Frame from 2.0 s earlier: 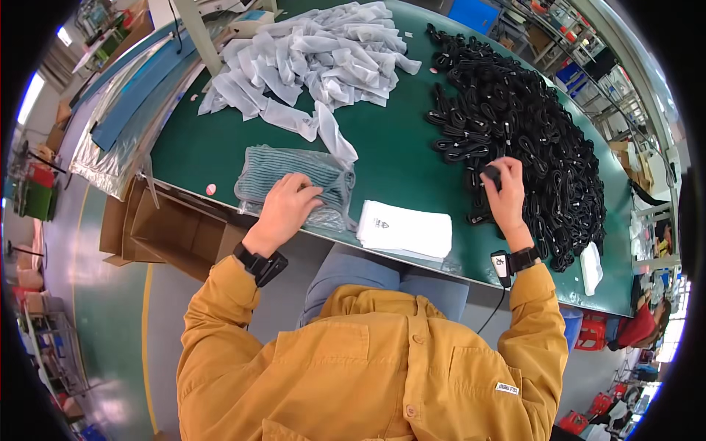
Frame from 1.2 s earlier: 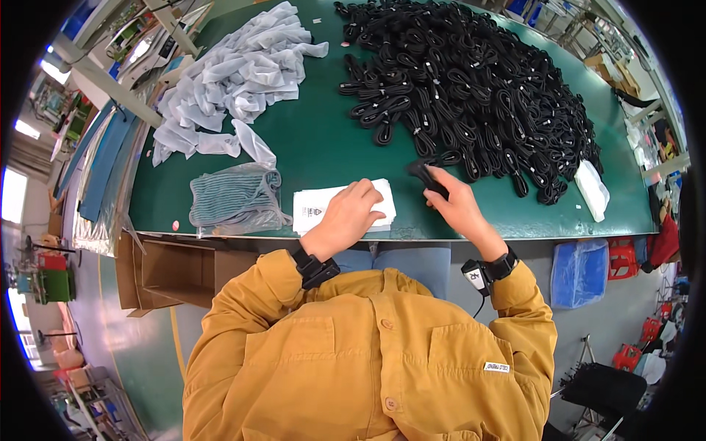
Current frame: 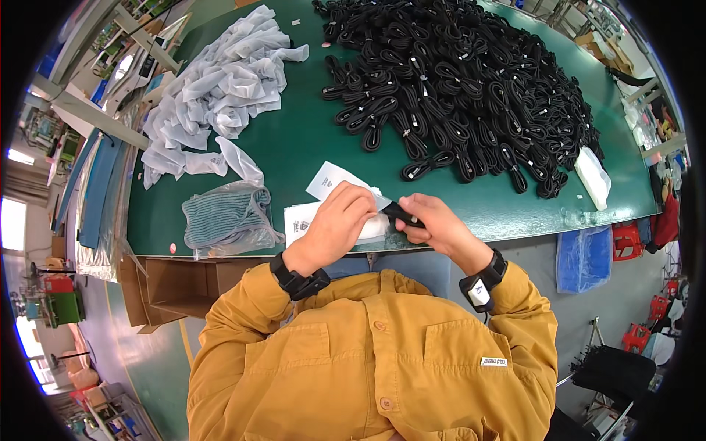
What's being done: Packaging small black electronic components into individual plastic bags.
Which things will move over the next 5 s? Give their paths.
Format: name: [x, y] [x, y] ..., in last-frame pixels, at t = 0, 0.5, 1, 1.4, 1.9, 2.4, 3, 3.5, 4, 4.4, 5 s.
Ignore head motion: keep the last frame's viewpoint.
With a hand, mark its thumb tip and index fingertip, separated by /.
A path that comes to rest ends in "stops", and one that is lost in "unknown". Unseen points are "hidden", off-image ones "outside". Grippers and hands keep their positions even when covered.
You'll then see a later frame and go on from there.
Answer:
coiled black cable: [399, 214] [365, 182] hidden hidden hidden hidden hidden hidden hidden hidden hidden
translucent plastic bag: [342, 187] [350, 186] [285, 99] [288, 104] stops
coiled black cable: [427, 165] [426, 168] [426, 170] [425, 179] [387, 215] [391, 218] hidden hidden hidden hidden hidden
translucent plastic bag: hidden [338, 217] [338, 217] [329, 219] [330, 218] [328, 216] [330, 172] [265, 125] stops
coiled black cable: [414, 143] [414, 143] [414, 143] [414, 143] [414, 143] [414, 143] [414, 153] [414, 160] [403, 213] [401, 230] hidden
translucent plastic bag: hidden hidden hidden hidden hidden hidden [331, 220] [331, 220] [332, 221] [337, 217] [355, 178]
left hand: [369, 213]/[370, 210] [349, 164]/[348, 165] [274, 112]/[272, 105] [372, 221]/[367, 212] [359, 208]/[356, 205] [364, 212]/[362, 208] [310, 153]/[311, 150] [375, 224]/[373, 213] [363, 214]/[361, 214] [375, 219]/[373, 218] [355, 157]/[357, 162]
right hand: [396, 221]/[389, 209] [389, 182]/[382, 160] [425, 180]/[425, 168] [434, 199]/[437, 189] [416, 227]/[399, 213] [401, 216]/[391, 199] [390, 177]/[386, 151] [422, 173]/[422, 160] [409, 222]/[404, 211] [401, 224]/[398, 213] [381, 194]/[371, 171]

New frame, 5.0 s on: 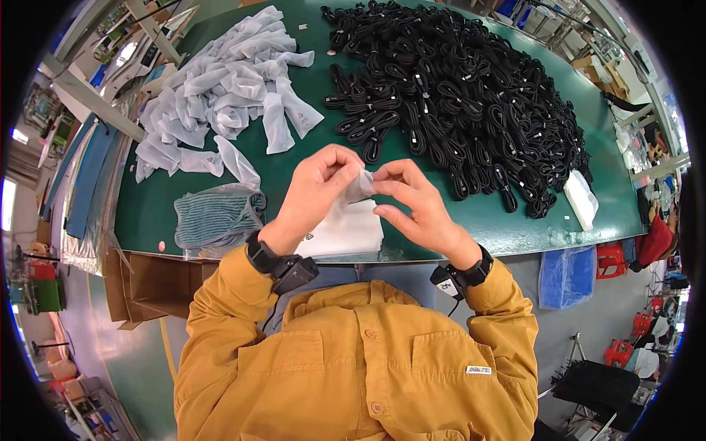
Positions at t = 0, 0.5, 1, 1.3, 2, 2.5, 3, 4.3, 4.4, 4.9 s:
translucent plastic bag: [355, 187] [300, 129] stops
coiled black cable: hidden [449, 152] [436, 169] [396, 217] [411, 216] [390, 218] [394, 224] hidden hidden hidden
translucent plastic bag: [345, 232] [345, 232] [327, 227] [328, 227] [328, 226] [328, 226] [328, 216] [293, 125] stops
coiled black cable: hidden hidden hidden [432, 158] [432, 158] [432, 158] [432, 158] [416, 180] [409, 192] [397, 222]
left hand: [357, 167]/[359, 171] [367, 225]/[368, 211] [364, 228]/[359, 227] [361, 223]/[357, 221] [358, 221]/[354, 218] [357, 221]/[353, 217] [368, 225]/[369, 223] [367, 225]/[364, 209] [375, 232]/[369, 221] [358, 223]/[353, 221]
right hand: [379, 205]/[373, 182] [444, 152]/[451, 138] [455, 184]/[450, 177] [418, 223]/[410, 212] [418, 227]/[419, 208] [401, 223]/[398, 210] [389, 228]/[387, 214] [428, 190]/[426, 174] [421, 202]/[420, 185] [399, 235]/[400, 210]

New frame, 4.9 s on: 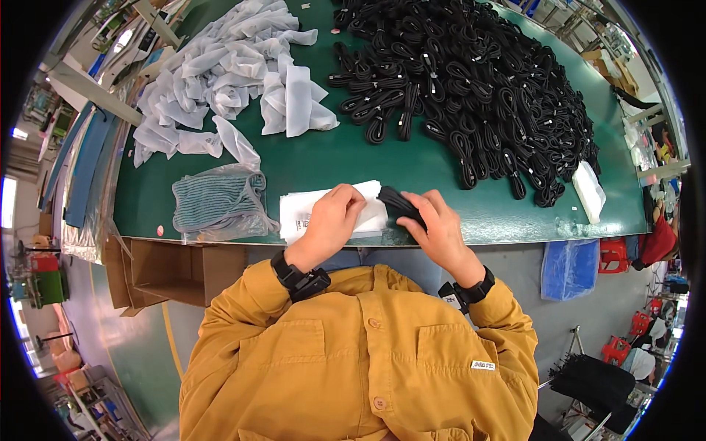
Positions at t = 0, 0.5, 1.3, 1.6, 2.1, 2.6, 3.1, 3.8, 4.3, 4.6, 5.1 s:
translucent plastic bag: [330, 209] [337, 198] [312, 93] [308, 109] stops
coiled black cable: [467, 169] [467, 169] [466, 164] [464, 169] [401, 204] [402, 219] [384, 182] hidden hidden hidden hidden
translucent plastic bag: hidden hidden [331, 209] [331, 209] [330, 210] [335, 204] [355, 199] [285, 96] stops
coiled black cable: hidden hidden hidden [447, 140] [447, 140] [447, 140] [447, 140] [438, 150] [406, 187] [391, 212] [384, 196]
translucent plastic bag: hidden hidden hidden hidden hidden hidden hidden [338, 208] [329, 210] [331, 208] [353, 202]
left hand: [361, 206]/[356, 204] [373, 218]/[374, 216] [304, 101]/[301, 94] [376, 212]/[374, 203] [367, 206]/[365, 204] [374, 217]/[373, 214] [369, 178]/[364, 177] [360, 190]/[359, 172] [366, 206]/[362, 203] [360, 201]/[357, 199] [369, 193]/[365, 191]
right hand: [403, 219]/[405, 194] [399, 229]/[396, 209] [451, 171]/[459, 153] [460, 177]/[467, 161] [409, 216]/[407, 186] [398, 225]/[391, 203] [401, 199]/[398, 178] [446, 168]/[450, 151] [414, 203]/[412, 185] [407, 220]/[399, 200] [393, 206]/[387, 191]

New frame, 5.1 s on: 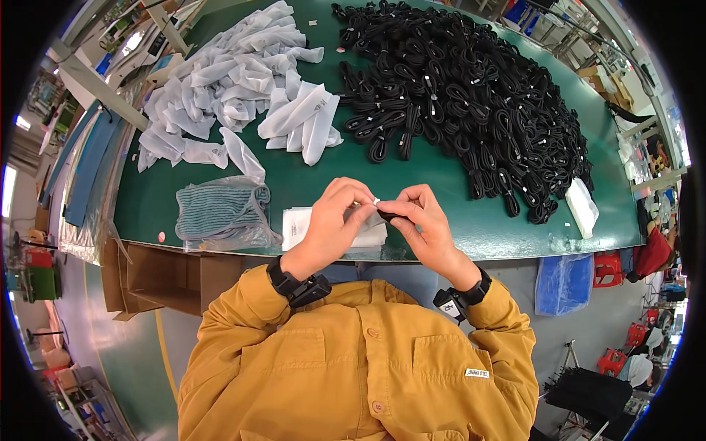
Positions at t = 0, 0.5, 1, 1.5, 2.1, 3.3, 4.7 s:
translucent plastic bag: [355, 218] [341, 135] [298, 115] [298, 115] [298, 115] [298, 115] hidden
coiled black cable: hidden hidden [394, 161] [426, 178] [388, 227] hidden hidden
translucent plastic bag: hidden [335, 226] [335, 226] [330, 226] [330, 226] [354, 193] [288, 107]
coiled black cable: hidden hidden hidden hidden [452, 187] [452, 187] [399, 221]
translucent plastic bag: hidden hidden hidden hidden hidden [348, 231] [331, 224]
coiled black cable: hidden hidden [390, 130] [405, 152] stops
left hand: [371, 210]/[367, 208] [329, 93]/[334, 103] [286, 90]/[282, 77] [373, 228]/[368, 222] [365, 221]/[363, 217] [355, 160]/[362, 164] [363, 225]/[359, 221]
right hand: [393, 223]/[388, 209] [383, 141]/[385, 123] [394, 164]/[394, 139] [422, 187]/[433, 170] [401, 236]/[395, 219] [384, 212]/[384, 195] [414, 240]/[410, 216]

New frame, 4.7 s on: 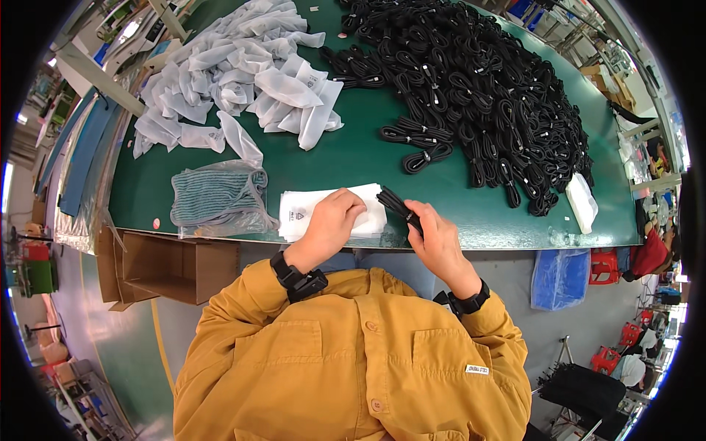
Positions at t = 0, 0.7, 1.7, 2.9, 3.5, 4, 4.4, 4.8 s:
translucent plastic bag: [329, 211] [336, 201] [322, 129] stops
coiled black cable: [426, 159] [426, 159] [449, 166] [393, 218] [400, 209] hidden hidden hidden
translucent plastic bag: hidden hidden [332, 211] [329, 211] [355, 205] [310, 91] [338, 89] [338, 89]
coiled black cable: [408, 136] [408, 136] [408, 136] [408, 136] [408, 136] [404, 136] [411, 172] [402, 193]
left hand: [362, 212]/[358, 207] [377, 215]/[376, 214] [243, 206]/[238, 195] [362, 209]/[359, 204] [371, 203]/[370, 199] [282, 60]/[276, 58] [371, 213]/[368, 205] [364, 208]/[359, 205]
right hand: [414, 228]/[410, 203] [397, 223]/[390, 202] [442, 188]/[452, 183] [406, 229]/[402, 209] [396, 213]/[389, 196] [423, 156]/[421, 138] [422, 184]/[424, 169] [411, 206]/[414, 196]

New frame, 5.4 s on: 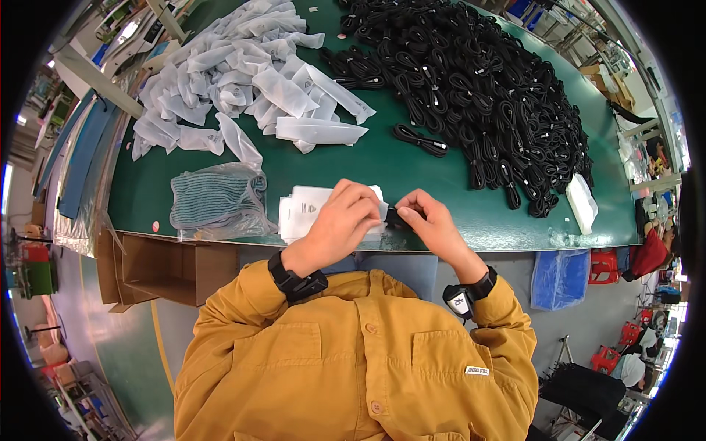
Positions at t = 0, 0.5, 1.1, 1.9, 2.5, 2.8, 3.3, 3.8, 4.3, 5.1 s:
coiled black cable: [395, 216] [372, 147] hidden hidden hidden hidden hidden hidden hidden hidden
translucent plastic bag: [336, 206] [352, 156] [317, 84] hidden hidden hidden hidden hidden hidden hidden
heap of bagged cables: hidden [295, 94] [295, 94] [262, 60] [241, 53] [243, 54] [252, 58] [270, 62] [259, 66] [259, 66]
translucent plastic bag: hidden hidden hidden hidden [298, 32] [302, 20] [283, 8] hidden hidden hidden
coiled black cable: hidden hidden hidden hidden hidden hidden hidden [348, 94] [385, 110] [411, 170]
left hand: [372, 220]/[372, 216] [352, 127]/[350, 130] [294, 111]/[286, 75] [258, 120]/[278, 75] [264, 137]/[283, 81] [265, 136]/[284, 81] [268, 137]/[287, 82] [268, 115]/[287, 79] [233, 205]/[230, 189] [367, 213]/[366, 203]
right hand: [399, 220]/[395, 208] [406, 172]/[402, 145] [354, 147]/[363, 99] [289, 100]/[291, 71] [321, 26]/[330, 31] [316, 4]/[321, 3] outside [363, 108]/[358, 82] [397, 126]/[397, 113] [414, 183]/[416, 176]

